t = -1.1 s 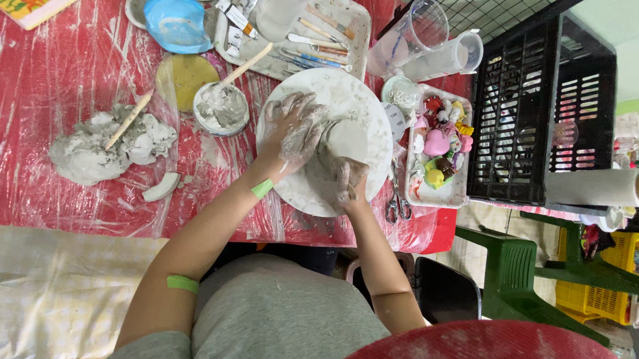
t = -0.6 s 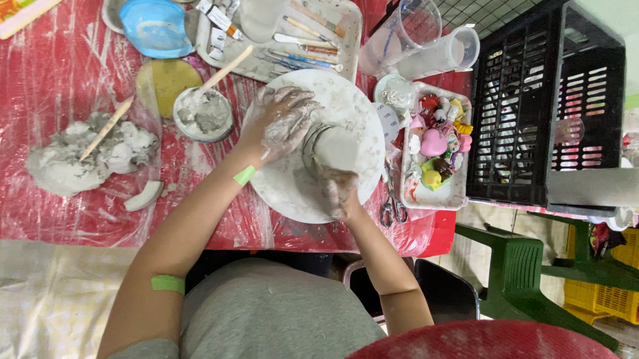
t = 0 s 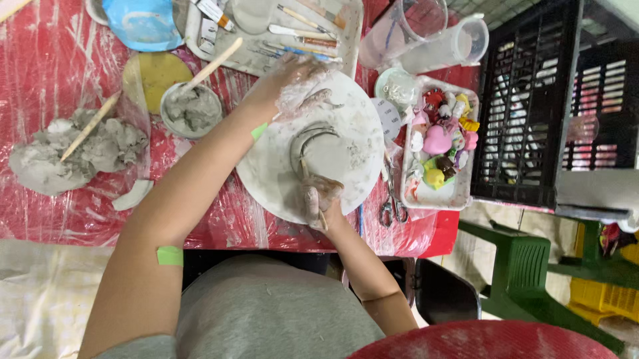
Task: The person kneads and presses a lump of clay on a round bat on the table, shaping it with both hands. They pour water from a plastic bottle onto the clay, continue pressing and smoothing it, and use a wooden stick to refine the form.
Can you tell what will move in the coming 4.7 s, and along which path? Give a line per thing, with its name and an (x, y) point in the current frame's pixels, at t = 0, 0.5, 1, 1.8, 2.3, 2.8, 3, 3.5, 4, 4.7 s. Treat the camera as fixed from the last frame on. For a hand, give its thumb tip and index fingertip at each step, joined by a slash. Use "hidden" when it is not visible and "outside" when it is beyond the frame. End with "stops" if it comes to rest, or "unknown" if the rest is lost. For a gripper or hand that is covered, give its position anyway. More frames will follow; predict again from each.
wooden modeling tool: (313, 194) (312, 205) (351, 205) (356, 134) (350, 139) (336, 135) (326, 112) (341, 117) (359, 123) (383, 135)
gray clay trimmings: (302, 138) (302, 138) (302, 138) (310, 129) (309, 127) (316, 127) (309, 120) (303, 113) (304, 116) (279, 106)
left hand: (323, 96)/(332, 66) (342, 95)/(350, 68) (361, 91)/(369, 65) (264, 158)/(282, 128) (269, 148)/(284, 124) (279, 140)/(298, 114) (280, 132)/(304, 104) (286, 118)/(298, 100) (296, 124)/(300, 116) (277, 105)/(283, 97)
right hand: (310, 189)/(306, 187) (308, 204)/(307, 211) (379, 218)/(368, 229) (341, 165)/(340, 135) (344, 169)/(340, 137) (336, 136)/(328, 121) (328, 123)/(323, 103) (337, 112)/(331, 86) (351, 129)/(347, 119) (367, 144)/(373, 129)

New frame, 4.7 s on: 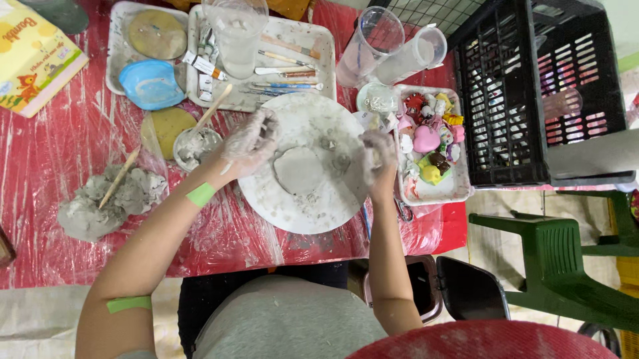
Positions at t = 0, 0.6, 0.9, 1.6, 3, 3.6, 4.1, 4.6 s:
flat gray clay disc: (298, 170) (298, 170) (298, 170) (304, 176) (320, 180) (326, 175) stops
wooden modeling tool: (372, 142) (358, 152) (358, 141) (332, 122) (379, 165) (349, 189) (325, 207) hidden
gray clay trimmings: (268, 130) (340, 140) (312, 117) (256, 173) stops
left hand: (273, 133)/(277, 126) (337, 154)/(350, 133) (317, 118)/(323, 113) (289, 209)/(276, 164) (311, 156)/(323, 134) (305, 193)/(306, 160) (302, 196)/(304, 161) (307, 205)/(311, 168)
right hand: (360, 153)/(362, 138) (352, 153)/(362, 140) (352, 164)/(351, 149) (312, 164)/(306, 148) (362, 176)/(361, 169) (343, 225)/(331, 214) (329, 223)/(326, 211) (362, 207)/(352, 202)

